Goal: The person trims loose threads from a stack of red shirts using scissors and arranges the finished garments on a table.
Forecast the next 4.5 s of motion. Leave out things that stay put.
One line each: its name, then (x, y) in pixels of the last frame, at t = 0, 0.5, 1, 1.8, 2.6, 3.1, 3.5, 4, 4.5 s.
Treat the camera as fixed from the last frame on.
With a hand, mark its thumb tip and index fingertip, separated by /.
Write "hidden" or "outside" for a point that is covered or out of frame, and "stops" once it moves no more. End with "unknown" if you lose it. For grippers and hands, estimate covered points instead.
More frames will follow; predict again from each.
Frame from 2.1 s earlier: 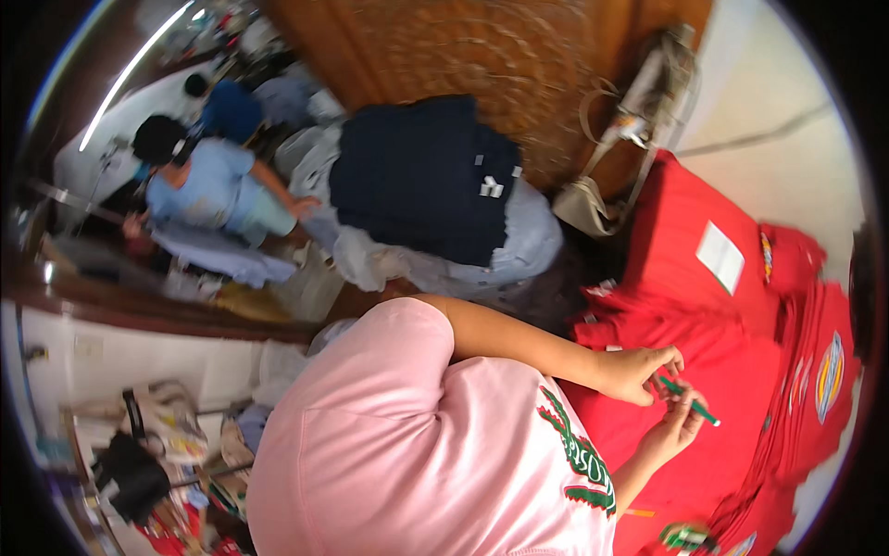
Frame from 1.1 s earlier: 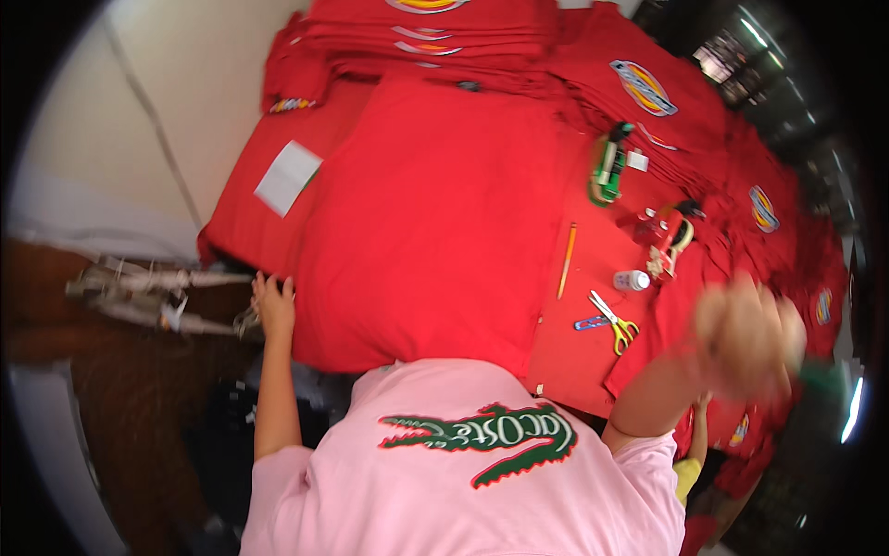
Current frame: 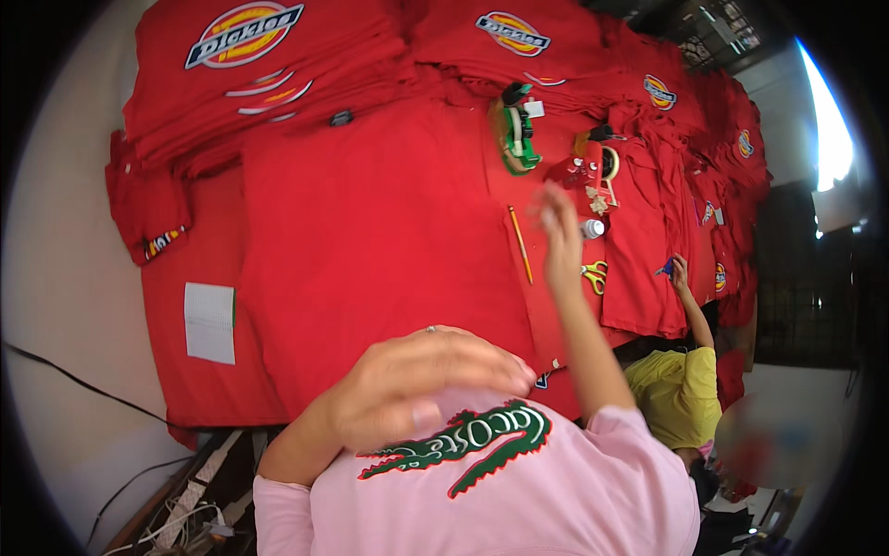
stack of plain red shirts: (382, 250) (382, 250) (382, 250) (382, 250) (387, 279) (399, 246) stops
red shirt: (382, 250) (382, 250) (382, 250) (382, 250) (388, 277) (407, 221) (417, 251) (397, 268) (397, 238)
right hand: (544, 212)/(547, 187) outside (735, 546)/(737, 545) (502, 466)/(493, 449) (474, 244)/(483, 239) (505, 167)/(513, 163) (482, 348)/(475, 312) (534, 341)/(533, 325) (601, 284)/(601, 271)

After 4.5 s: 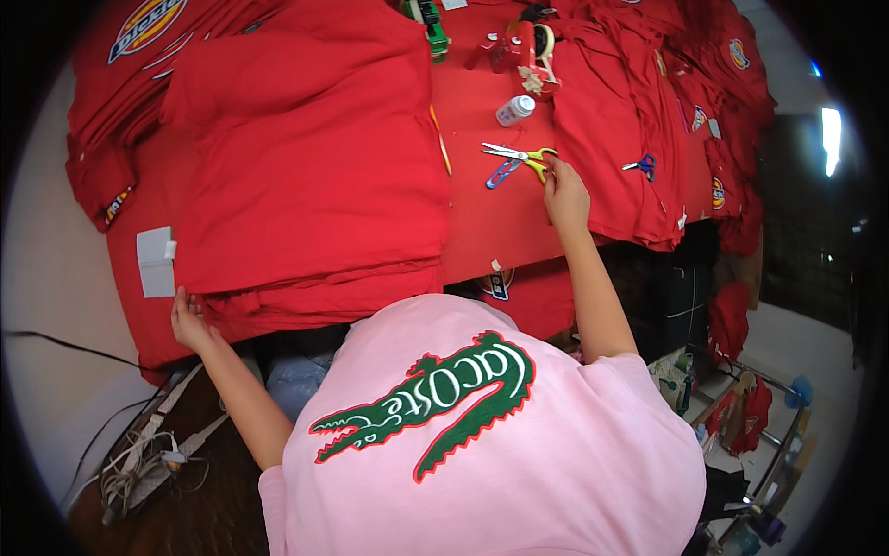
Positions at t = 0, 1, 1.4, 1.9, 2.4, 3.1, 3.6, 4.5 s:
yellow-handled scissors: (525, 157) (525, 157) (525, 157) (525, 157) (527, 169) (355, 223) (272, 238) (274, 243)
yellow pencil: (440, 140) (458, 88) outside hidden hidden hidden hidden hidden
red shirt: (320, 153) (316, 145) (313, 132) (320, 137) (285, 152) (288, 147) (271, 149) (271, 155)
left hand: (181, 288)/(180, 291) (187, 285)/(160, 286) (193, 275)/(180, 266) (188, 253)/(169, 245) (225, 244)/(160, 236) (234, 238)/(199, 214) (231, 244)/(177, 223) (247, 245)/(180, 225)
right hand: (548, 174)/(547, 159) (450, 93)/(468, 93) outside (536, 172)/(541, 169) (532, 187)/(539, 185) (367, 250)/(384, 226) (309, 254)/(310, 226) (300, 266)/(322, 246)

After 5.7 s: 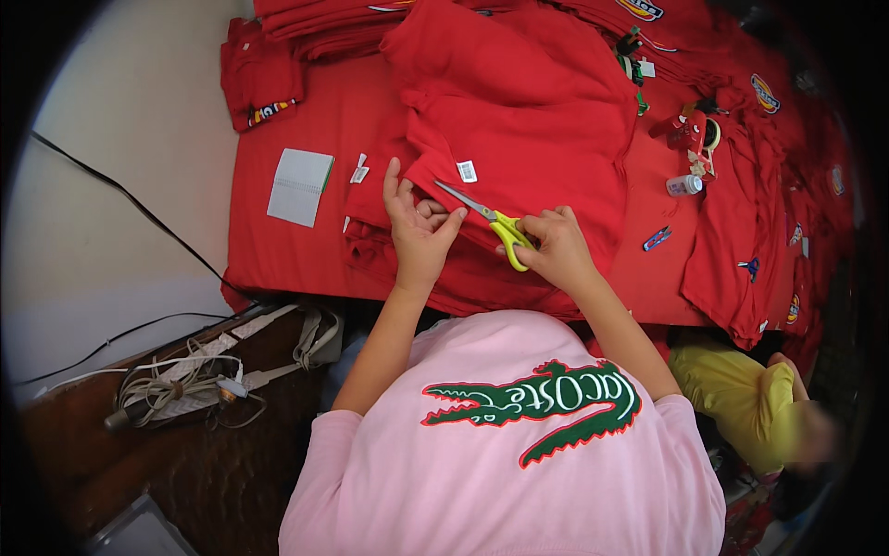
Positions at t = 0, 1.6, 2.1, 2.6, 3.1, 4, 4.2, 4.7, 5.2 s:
yellow-handled scissors: (496, 222) (614, 250) (614, 263) (588, 261) (742, 158) (590, 226) (536, 221) (507, 218) (489, 209)
red shirt: (514, 132) (504, 142) (487, 147) (489, 151) (508, 92) stops
red shirt: hidden hidden hidden hidden (543, 207) (494, 201) (492, 193) (493, 186) (489, 170)
left hand: (462, 213)/(397, 160) (343, 207)/(340, 195) (324, 236)/(324, 230) (331, 220)/(330, 212) (442, 58)/(432, 28) (439, 232)/(417, 216) (455, 230)/(428, 222) (441, 230)/(428, 221) (455, 222)/(421, 196)
right hand: (504, 251)/(523, 238) (593, 262)/(600, 267) (599, 283)/(609, 283) (585, 285)/(600, 277) (707, 164)/(711, 160) (593, 247)/(593, 237) (550, 246)/(557, 231) (529, 240)/(535, 228) (514, 232)/(522, 211)

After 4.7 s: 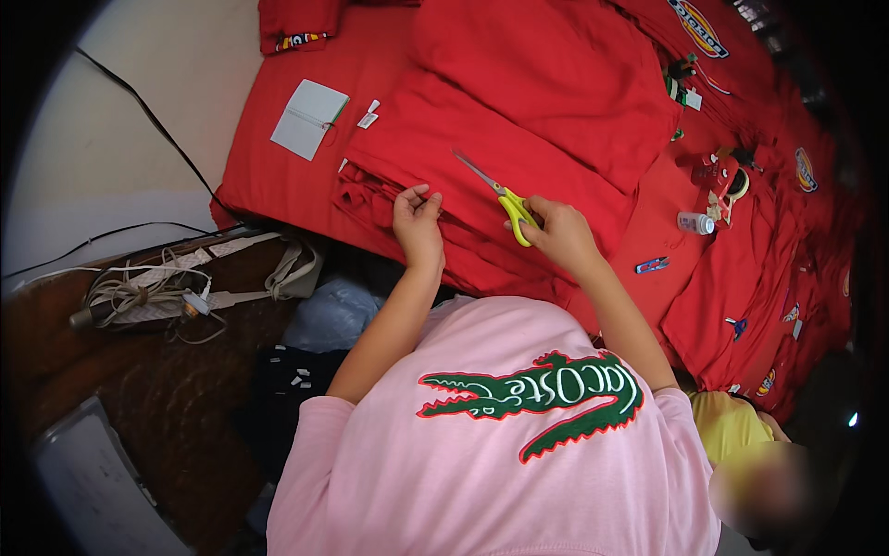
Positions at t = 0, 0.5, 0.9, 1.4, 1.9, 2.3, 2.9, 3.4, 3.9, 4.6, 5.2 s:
yellow-handled scissors: (504, 199) (488, 184) (484, 194) (483, 197) (484, 197) (471, 183) (459, 172) (456, 175) (452, 169) (443, 164) (441, 162)
red shirt: (500, 164) (499, 146) (494, 144) (494, 147) (494, 146) (498, 144) stops
left hand: (436, 193)/(425, 181) (450, 189)/(423, 154) (444, 193)/(410, 146) (446, 195)/(408, 149) (436, 180)/(399, 140) (436, 176)/(395, 137) (433, 172)/(385, 130) (417, 161)/(370, 127) (408, 156)/(368, 126) (409, 158)/(357, 120) (417, 163)/(361, 121)
right hand: (520, 226)/(530, 217) (506, 214)/(521, 195) (505, 225)/(519, 204) (506, 227)/(518, 207) (502, 223)/(507, 210) (492, 208)/(499, 198) (478, 200)/(486, 183) (482, 201)/(483, 187) (476, 195)/(476, 184) (466, 190)/(474, 177) (459, 188)/(475, 180)

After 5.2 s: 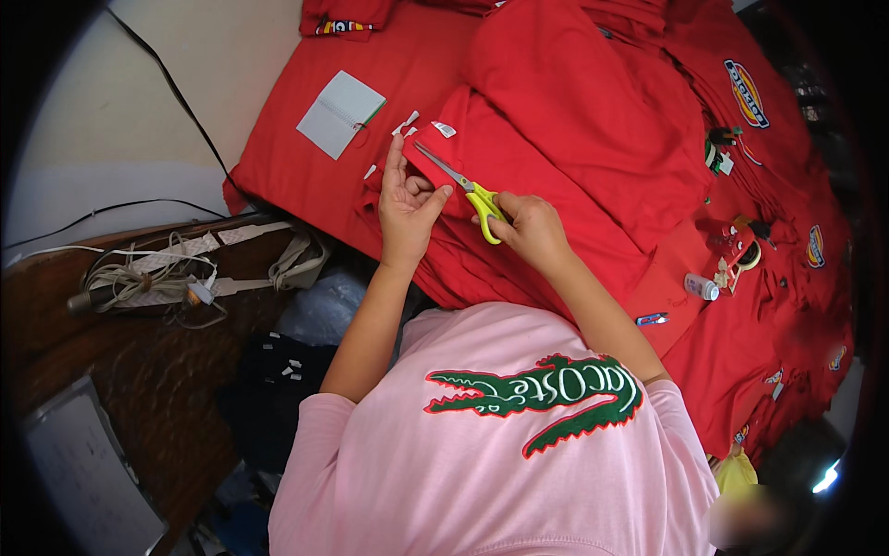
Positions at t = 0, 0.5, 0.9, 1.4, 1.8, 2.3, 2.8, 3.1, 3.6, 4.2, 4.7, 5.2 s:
yellow-handled scissors: (472, 190) (642, 241) (605, 300) (679, 286) (680, 299) (626, 311) (645, 321) (630, 321) (613, 308) (621, 312) (747, 317) (615, 307)
red shirt: (535, 177) (516, 193) (514, 199) (525, 191) (591, 126) (591, 126) (591, 126) (591, 126) (591, 126) (591, 126) hidden hidden
red shirt: hidden hidden hidden (507, 259) (507, 259) (524, 219) (535, 226) (522, 226) (521, 216) (525, 205) (581, 129) (581, 129)
red shirt: hidden hidden hidden hidden hidden hidden hidden hidden hidden hidden (545, 249) (527, 227)
left hand: (450, 190)/(400, 135) (380, 177)/(360, 155) (374, 147)/(374, 144) (395, 66)/(393, 53) (504, 206)/(515, 190) (403, 197)/(399, 185) (434, 174)/(410, 151) (399, 182)/(361, 153) (410, 184)/(372, 154) (401, 177)/(392, 153) (520, 56)/(532, 27) (526, 277)/(529, 271)
right hand: (486, 220)/(503, 215) (626, 247)/(622, 258) (586, 316)/(594, 319) (652, 294)/(652, 289) (660, 298)/(663, 295) (604, 322)/(614, 319) (616, 330)/(625, 326) (609, 333)/(616, 330) (606, 329)/(616, 322) (605, 332)/(612, 323) (722, 302)/(725, 298) (604, 322)/(603, 319)

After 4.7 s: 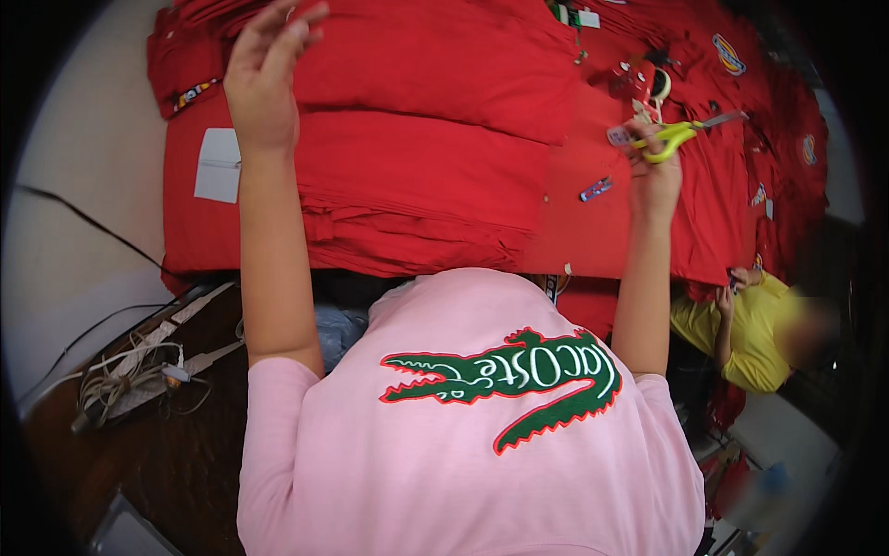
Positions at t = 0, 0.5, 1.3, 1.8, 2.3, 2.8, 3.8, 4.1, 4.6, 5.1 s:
yellow-handled scissors: (683, 132) (553, 197) (533, 213) (524, 209) (518, 200) (512, 198) (572, 185) (573, 194) (565, 197) (378, 143)
red shirt: (417, 164) (418, 166) (423, 162) (430, 162) (432, 159) (427, 159) (412, 169) (399, 164) (408, 169) (386, 157)
left hand: (294, 25)/outside (447, 212)/(446, 205) (476, 191)/(466, 166) (483, 183)/(473, 145) (490, 185)/(471, 133) (484, 174)/(464, 128) (315, 156)/(310, 143) (278, 167)/(245, 156) (304, 169)/(269, 142) (326, 137)/(283, 112)
right hand: (648, 131)/(650, 126) (549, 216)/(547, 215) (536, 241)/(540, 234) (536, 241)/(546, 225) (527, 231)/(538, 219) (526, 229)/(534, 219) (544, 211)/(554, 200) (548, 218)/(557, 212) (551, 214)/(560, 208) (400, 173)/(418, 151)

